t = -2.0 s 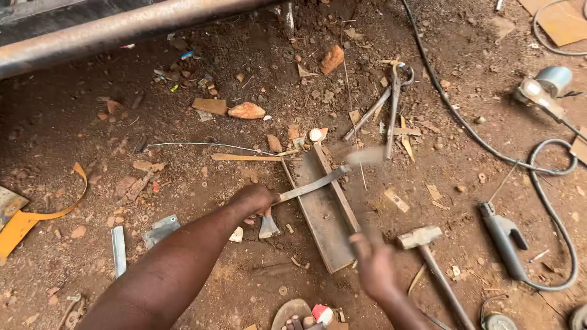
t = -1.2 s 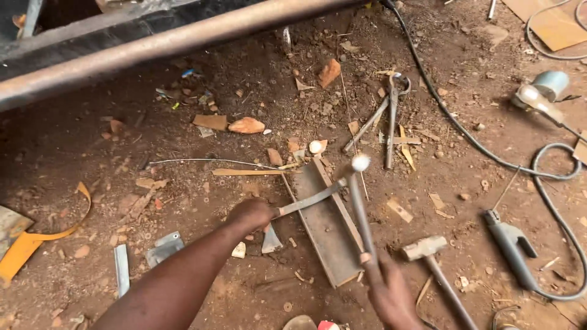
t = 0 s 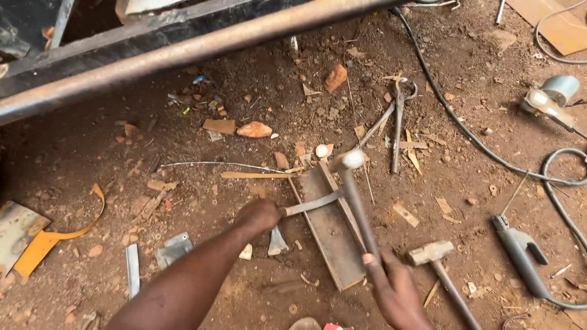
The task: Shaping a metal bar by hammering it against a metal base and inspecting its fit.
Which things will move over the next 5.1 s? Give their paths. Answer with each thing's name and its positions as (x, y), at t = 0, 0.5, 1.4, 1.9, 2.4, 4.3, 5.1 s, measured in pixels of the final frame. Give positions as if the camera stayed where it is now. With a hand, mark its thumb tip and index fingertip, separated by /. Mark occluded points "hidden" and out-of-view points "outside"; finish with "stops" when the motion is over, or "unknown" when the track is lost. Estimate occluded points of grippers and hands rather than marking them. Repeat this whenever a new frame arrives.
slim-headed hammer with metal handle: (359, 213) (337, 223) (467, 187) (434, 182) (384, 180) hidden (384, 231)
right hand: (367, 256)/(368, 263) (354, 260)/(359, 282) (408, 241)/(400, 252) (397, 241)/(389, 250) (376, 247)/(372, 229) unknown

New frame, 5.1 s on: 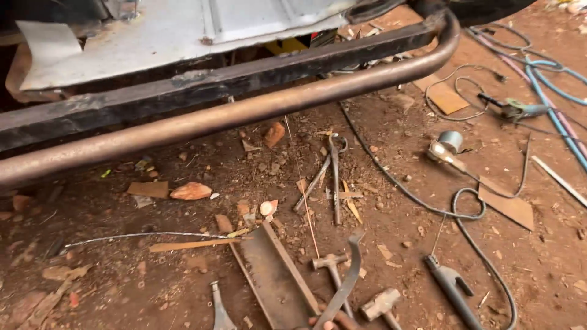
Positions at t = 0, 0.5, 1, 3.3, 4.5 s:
curved flat metal bar: hidden (314, 276) (315, 283) (436, 213) (318, 191)
blue-grey wiper motor with cable: (446, 149) (446, 149) (446, 149) (446, 149) (360, 231)

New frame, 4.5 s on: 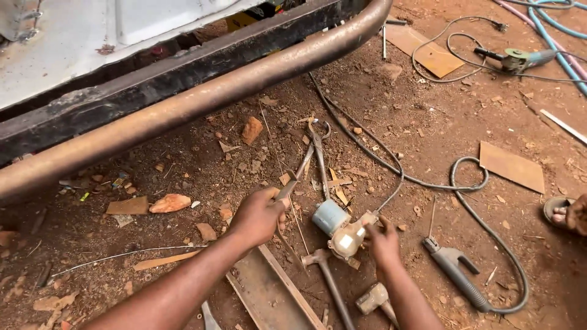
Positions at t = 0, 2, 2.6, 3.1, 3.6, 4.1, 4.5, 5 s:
curved flat metal bar: (287, 192) (274, 300) (265, 311) (250, 326) (259, 307) (267, 324) outside (241, 321)
blue-grey wiper motor with cable: (341, 229) outside outside outside (291, 329) (349, 264) (373, 225) (374, 230)
left hand: (286, 202)/(289, 206) (255, 309)/(263, 286) (250, 313)/(258, 286) (248, 322)/(249, 282) (250, 316)/(262, 284) outside/(287, 313) outside/(267, 312) (252, 301)/(270, 294)
right hand: (366, 224)/(380, 217) (340, 318)/(336, 314) (328, 320)/(323, 318) (326, 325)/(327, 320) (337, 317)/(332, 308) (387, 233)/(387, 224) (394, 204)/(395, 203) unknown

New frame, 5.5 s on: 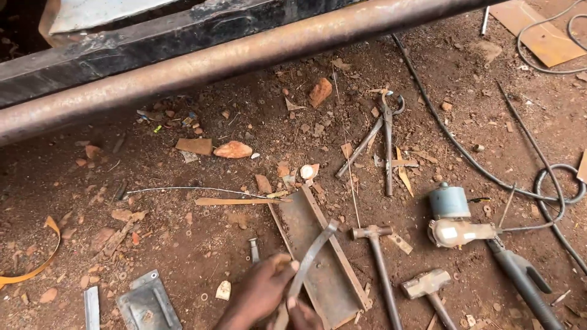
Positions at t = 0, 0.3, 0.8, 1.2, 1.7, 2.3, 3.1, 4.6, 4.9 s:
curved flat metal bar: (307, 261) (304, 251) (312, 254) (308, 247) (312, 244) (310, 250) (308, 247) (317, 234) (309, 240)
slim-headed hammer with metal handle: (382, 268) (382, 268) (382, 268) (388, 266) (347, 294) (344, 287) (346, 285) (379, 249) (359, 278)
left hand: (294, 268)/(290, 260) (270, 266)/(262, 256) (266, 273)/(267, 266) (270, 272)/(265, 272) (274, 266)/(267, 267) (273, 255)/(268, 243) (273, 262)/(269, 259) (273, 256)/(272, 258) (270, 252)/(268, 254)
right hand: (290, 291)/(273, 287) (270, 284)/(256, 282) (394, 313)/(405, 292) (400, 310)/(402, 302) outside/(371, 319) (348, 322)/(356, 312) (348, 325)/(352, 314) (357, 306)/(358, 299) (353, 311)/(357, 305)

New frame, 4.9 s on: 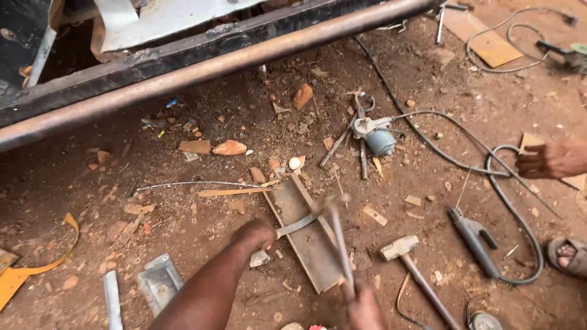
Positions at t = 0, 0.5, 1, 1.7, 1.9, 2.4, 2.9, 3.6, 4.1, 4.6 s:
curved flat metal bar: (298, 225) (300, 215) (297, 211) (289, 216) (288, 209) (296, 211) (302, 215) (293, 212) stops
slim-headed hammer with metal handle: (340, 243) (347, 207) (382, 191) (317, 237) (334, 200) (340, 216) (341, 225) (340, 228) (363, 199) (307, 239)
left hand: (264, 238)/(263, 241) (268, 225)/(267, 233) (269, 227)/(266, 239) (266, 227)/(267, 239) (264, 232)/(265, 241) (265, 226)/(265, 239) (266, 236)/(266, 240) (262, 228)/(261, 236) (261, 232)/(263, 225) (263, 231)/(262, 242)
right hand: (339, 278)/(343, 275) (349, 260)/(346, 263) (354, 252)/(349, 260) (333, 266)/(332, 269) (341, 246)/(342, 257) (344, 264)/(345, 273) (340, 272)/(341, 272) (347, 274)/(348, 272) (361, 256)/(357, 260) (326, 274)/(330, 269)

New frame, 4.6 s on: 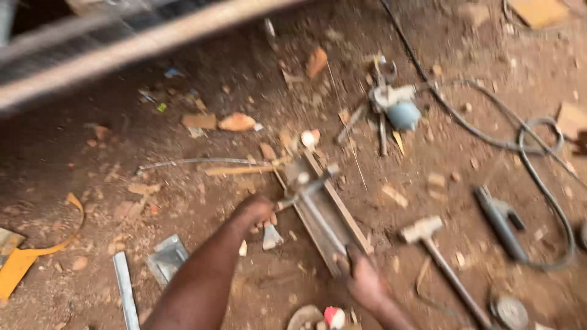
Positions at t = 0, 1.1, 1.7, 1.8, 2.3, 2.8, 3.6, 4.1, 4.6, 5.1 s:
slim-headed hammer with metal handle: (321, 220) (332, 219) (338, 216) (346, 198) (329, 221) (334, 200) (343, 207) (367, 195) (374, 155) (362, 175)
left hand: (275, 210)/(274, 221) (274, 215)/(279, 218) (271, 208)/(269, 211) (272, 209)/(269, 211) (266, 207)/(262, 210) (268, 199)/(263, 201) (270, 195)/(265, 201) (273, 209)/(274, 214) (273, 211)/(274, 215) (271, 207)/(277, 206)
right hand: (341, 257)/(345, 251) (341, 266)/(354, 249) (347, 248)/(353, 255) (349, 237)/(353, 249) (345, 267)/(354, 260) (344, 237)/(348, 235) (354, 249)/(357, 243) (355, 244)/(360, 237) (364, 220)/(367, 221) (363, 227)/(368, 225)

